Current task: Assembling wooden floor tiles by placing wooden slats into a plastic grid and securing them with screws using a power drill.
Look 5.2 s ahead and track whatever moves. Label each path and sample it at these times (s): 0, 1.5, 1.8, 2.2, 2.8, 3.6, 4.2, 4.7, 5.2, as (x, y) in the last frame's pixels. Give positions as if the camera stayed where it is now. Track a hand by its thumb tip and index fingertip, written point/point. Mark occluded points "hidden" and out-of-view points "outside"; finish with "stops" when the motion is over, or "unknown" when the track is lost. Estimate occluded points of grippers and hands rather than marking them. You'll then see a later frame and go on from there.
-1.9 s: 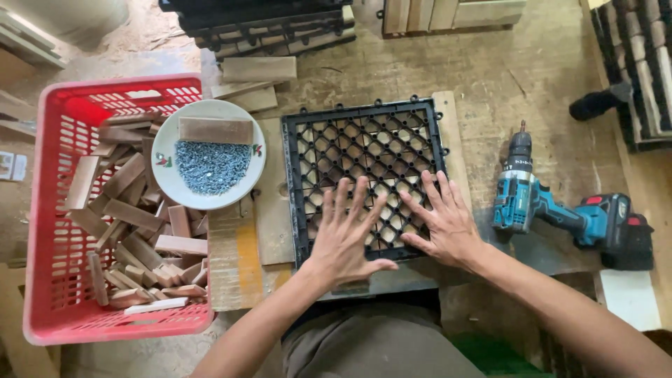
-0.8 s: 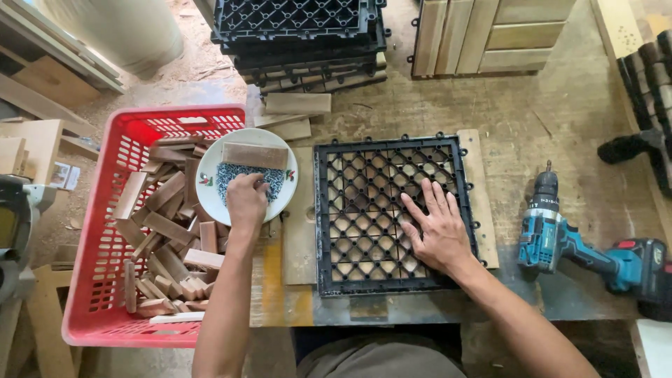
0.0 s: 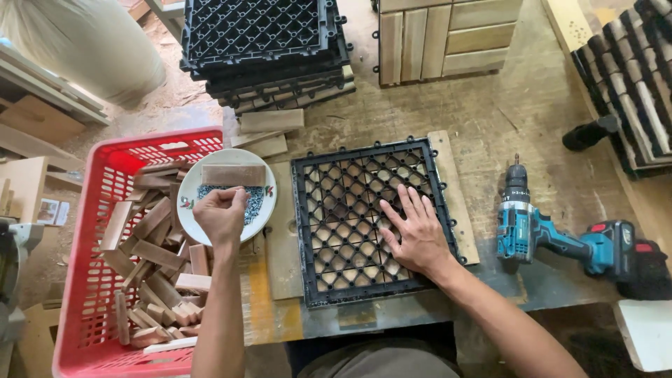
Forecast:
teal cordless drill: (546, 233) (562, 259) (522, 263) (522, 259) (532, 254) (541, 254) (527, 259) (491, 237) (490, 229)
small metal screw: hidden (405, 223) (407, 227) (411, 229) (415, 233) (444, 257) hidden hidden hidden
left hand: (243, 192)/(242, 189) (401, 227)/(405, 220) (403, 223)/(408, 222) (406, 224)/(411, 225) (416, 245)/(415, 208) (442, 285)/(440, 222) stops
right hand: (380, 230)/(381, 202) (542, 290)/(540, 245) (504, 278)/(506, 253) (494, 275)/(497, 266) (517, 278)/(508, 258) (543, 287)/(541, 274) (545, 286)/(509, 252) (508, 249)/(489, 242) (505, 238)/(490, 237)

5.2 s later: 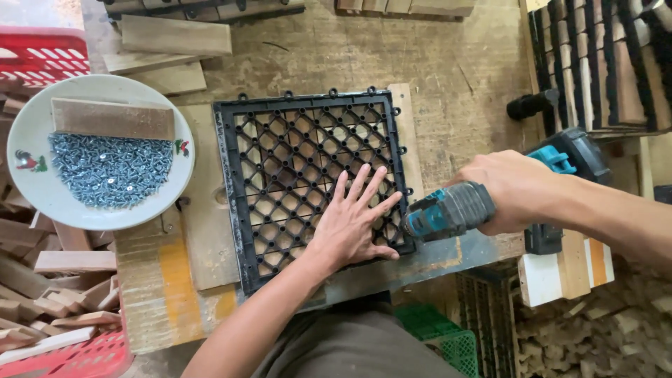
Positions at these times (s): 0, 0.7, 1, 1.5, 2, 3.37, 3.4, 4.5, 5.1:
teal cordless drill: (468, 206) (464, 212) (468, 213) (468, 212) (485, 180) (410, 198) (410, 198) (383, 202) (371, 192)
small metal screw: hidden hidden hidden hidden hidden hidden hidden (278, 144) (251, 119)
left hand: (399, 259)/(403, 192) (409, 255)/(401, 170) (437, 255)/(429, 203) (436, 255)/(425, 208) (381, 218)/(346, 163) (149, 164)/(138, 154) (146, 166)/(140, 158) (277, 147)/(277, 140) (237, 117)/(248, 111)
right hand: (485, 217)/(466, 214) (483, 222)/(469, 216) (489, 228)/(480, 216) (487, 235)/(479, 212) (491, 209)/(494, 193) (303, 153)/(296, 117) (306, 151)/(298, 117) (374, 224)/(368, 169) (361, 220)/(335, 153)

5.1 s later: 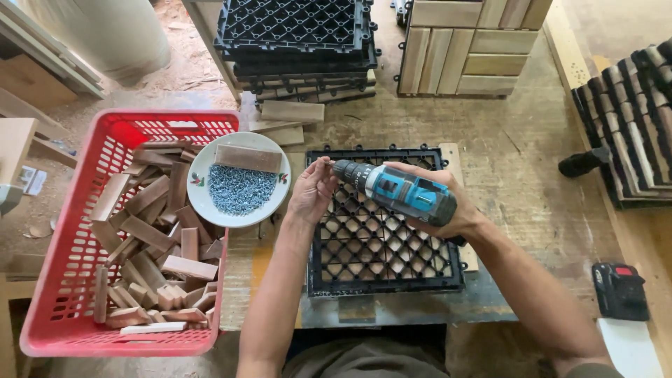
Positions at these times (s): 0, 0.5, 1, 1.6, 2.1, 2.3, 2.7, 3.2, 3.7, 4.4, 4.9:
teal cordless drill: (407, 195) (408, 187) (378, 97) (389, 96) (366, 93) (360, 96) (355, 104) (353, 105) (342, 114) (334, 117) (328, 117)
left hand: (320, 160)/(327, 157) (319, 159)/(326, 157) (329, 162)/(333, 165) (326, 158)/(328, 155) (334, 162)/(332, 158) (337, 163)/(331, 159) (336, 160)/(330, 158) (336, 162)/(330, 159) (330, 165)/(324, 162) (327, 171)/(324, 161) (340, 186)/(304, 161)
right hand: (401, 219)/(383, 167) (406, 207)/(404, 195) (395, 124)/(380, 114) (405, 128)/(392, 103) (387, 118)/(375, 102) (375, 125)/(375, 107) (368, 130)/(370, 118) (365, 130)/(368, 118) (354, 136)/(357, 125) (349, 137)/(346, 125) (347, 137)/(336, 126)

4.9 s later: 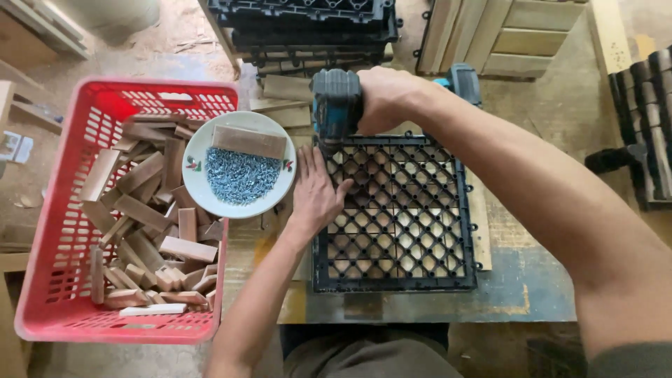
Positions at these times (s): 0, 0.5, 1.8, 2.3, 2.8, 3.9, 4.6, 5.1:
teal cordless drill: (344, 103) (349, 100) (402, 120) (478, 157) (478, 165) (477, 185) (492, 190) (536, 143)
small metal screw: hidden hidden hidden hidden hidden (367, 154) (390, 155) (443, 157)
left hand: (351, 177)/(312, 147) (351, 177)/(313, 146) (346, 180)/(313, 144) (242, 166)/(242, 164) (245, 165)/(244, 167) (356, 141)/(359, 147) (387, 146)/(389, 154) (454, 180)/(434, 125)
right hand: (365, 127)/(351, 113) (370, 124)/(348, 106) (403, 147)/(411, 119) (472, 178)/(479, 163) (466, 187)/(475, 176) (470, 196)/(472, 196) (478, 203)/(489, 206) (522, 180)/(535, 159)

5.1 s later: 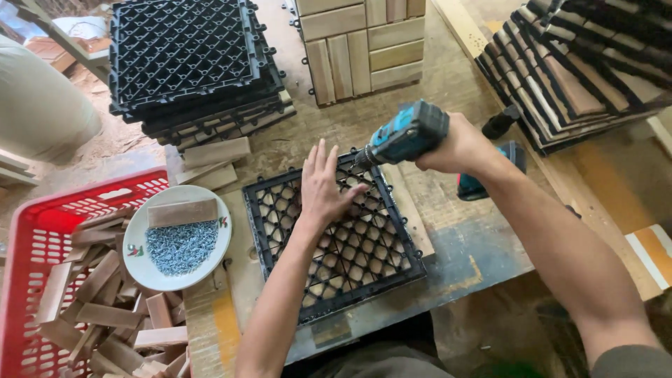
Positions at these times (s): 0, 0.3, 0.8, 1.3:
teal cordless drill: (414, 135) (400, 117) (384, 115) (371, 115)
left hand: (370, 186)/(338, 146) (382, 199)/(348, 156) stops
right hand: (415, 168)/(421, 148) (406, 150)/(409, 132) (394, 146)/(396, 128) (389, 130)/(386, 122)

